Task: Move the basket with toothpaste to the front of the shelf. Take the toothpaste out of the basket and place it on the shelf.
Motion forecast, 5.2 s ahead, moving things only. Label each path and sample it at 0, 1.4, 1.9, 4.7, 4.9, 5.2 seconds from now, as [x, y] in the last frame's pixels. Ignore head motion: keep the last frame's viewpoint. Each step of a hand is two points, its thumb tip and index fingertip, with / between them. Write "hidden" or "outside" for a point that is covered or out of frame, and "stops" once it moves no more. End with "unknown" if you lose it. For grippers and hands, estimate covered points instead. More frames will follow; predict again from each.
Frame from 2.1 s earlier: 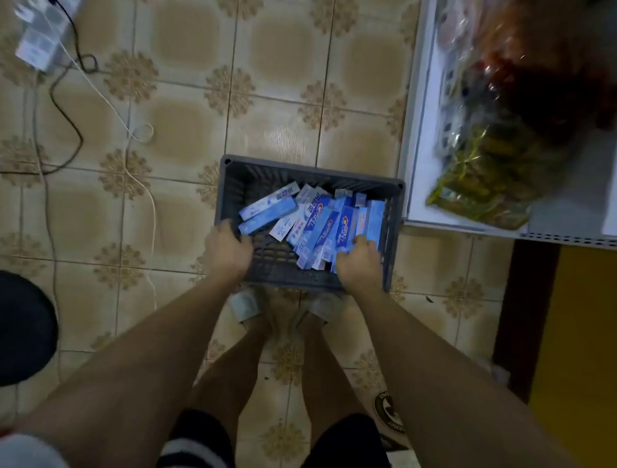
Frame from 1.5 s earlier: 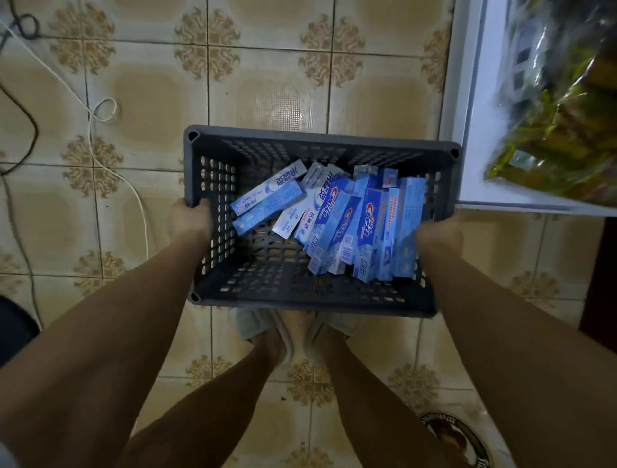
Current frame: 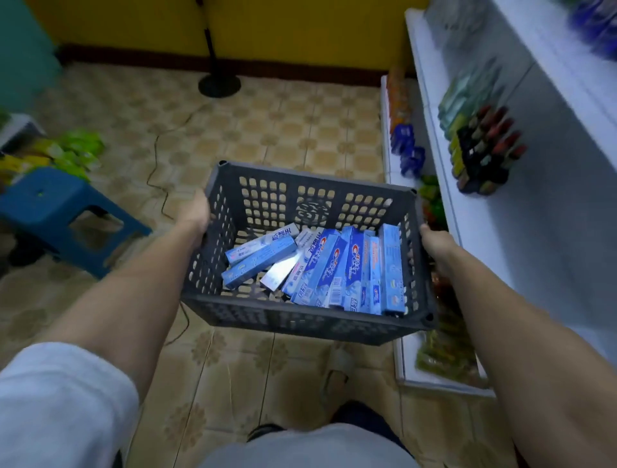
dark gray plastic basket: [308, 253] [331, 57] [338, 20] [366, 93] stops
left hand: [202, 183]/[218, 209] outside/[267, 9] outside unknown
right hand: [423, 219]/[413, 237] [403, 4]/[399, 26] outside [372, 109]/[375, 113] [373, 104]/[374, 106] [360, 108]/[361, 110]

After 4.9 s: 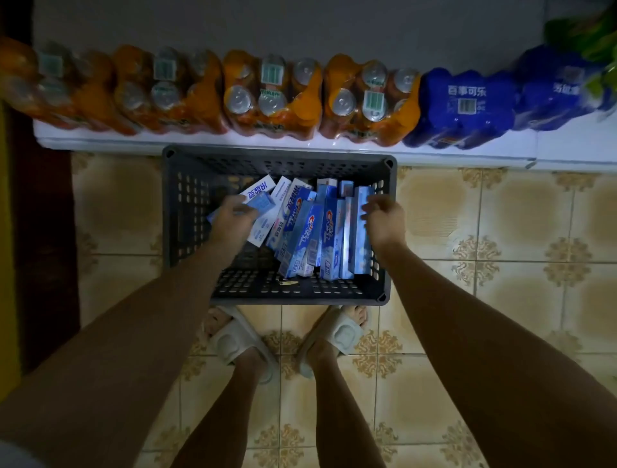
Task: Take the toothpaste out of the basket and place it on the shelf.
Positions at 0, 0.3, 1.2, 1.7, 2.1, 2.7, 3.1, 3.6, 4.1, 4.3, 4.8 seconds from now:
blue Crest toothpaste box: [303, 238] [303, 238] [279, 217] [265, 235] [141, 271] hidden hidden hidden hidden hidden hidden
left hand: [258, 214]/[252, 203] [296, 247]/[288, 235] [283, 240]/[282, 235] [288, 274]/[285, 264] unknown
right hand: [372, 209]/[365, 202] [315, 243]/[310, 237] [306, 249]/[307, 236] [334, 285]/[331, 268] unknown

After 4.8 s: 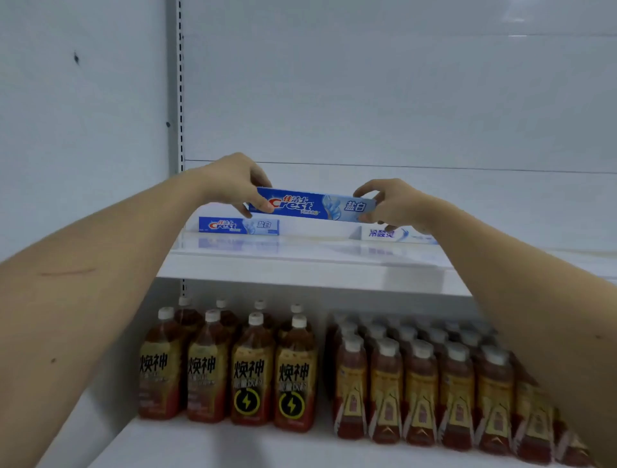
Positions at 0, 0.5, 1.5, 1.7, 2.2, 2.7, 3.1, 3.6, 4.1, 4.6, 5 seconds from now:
blue Crest toothpaste box: [311, 206] [304, 200] [314, 229] [315, 230] [318, 229] [318, 229] [318, 229] [318, 229] hidden hidden hidden
left hand: [274, 210]/[273, 195] [278, 197]/[275, 187] [293, 226]/[297, 220] [298, 210]/[302, 210] [303, 146]/[294, 159] [321, 119]/[316, 145] [362, 125]/[353, 166] [323, 376]/[337, 375] outside outside outside
right hand: [363, 215]/[356, 198] [326, 208]/[331, 199] [331, 227]/[336, 221] [331, 225]/[336, 220] [340, 171]/[349, 182] [388, 129]/[383, 156] [470, 145]/[421, 176] [447, 413]/[409, 392] outside outside outside

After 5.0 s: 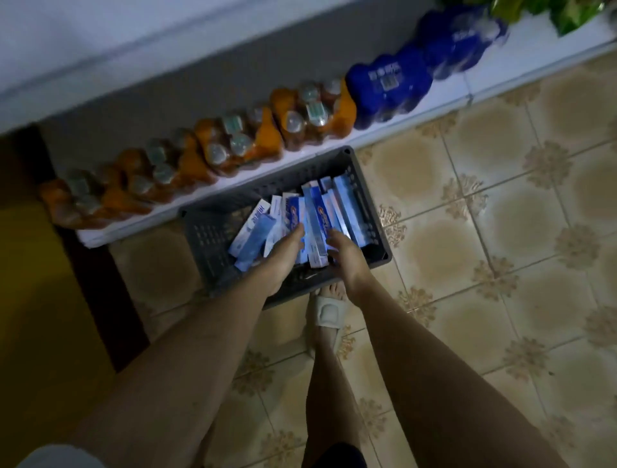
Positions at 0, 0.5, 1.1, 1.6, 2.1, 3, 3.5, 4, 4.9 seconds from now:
blue Crest toothpaste box: [322, 216] [323, 218] [324, 217] [315, 216] [297, 212] [175, 22] hidden hidden hidden
left hand: [304, 224]/[308, 235] [323, 218]/[314, 201] [322, 215]/[317, 206] [301, 177]/[296, 179] [285, 214]/[290, 204] unknown
right hand: [332, 235]/[317, 234] [335, 240]/[334, 229] [331, 241]/[337, 221] [319, 218]/[324, 214] [298, 221]/[291, 220] unknown

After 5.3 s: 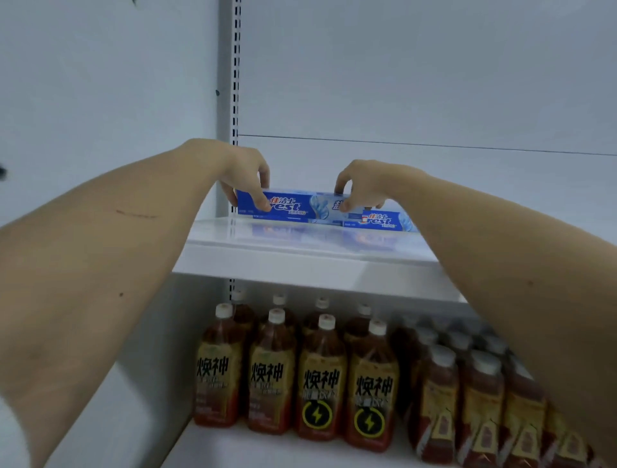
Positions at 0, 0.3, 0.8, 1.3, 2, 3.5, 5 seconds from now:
left hand: [267, 212]/[261, 196] [248, 212]/[248, 204] [258, 212]/[265, 202] [292, 138]/[288, 151] [316, 121]/[314, 149] outside outside
right hand: [340, 208]/[338, 198] [326, 212]/[321, 203] [328, 211]/[320, 202] [333, 190]/[328, 173] [421, 103]/[423, 128] outside outside

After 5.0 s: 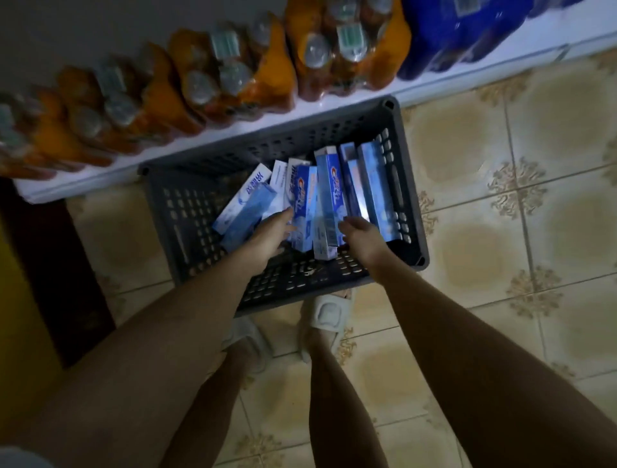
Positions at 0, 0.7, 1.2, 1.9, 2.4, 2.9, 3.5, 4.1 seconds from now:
blue Crest toothpaste box: [332, 199] [332, 197] [311, 195] [286, 196] [166, 236] hidden hidden hidden
left hand: [295, 207]/[299, 215] [326, 209]/[330, 216] [317, 200]/[314, 205] [275, 189]/[280, 185] unknown
right hand: [341, 223]/[339, 223] [323, 233]/[336, 225] [321, 242]/[335, 223] [344, 211]/[338, 214] unknown

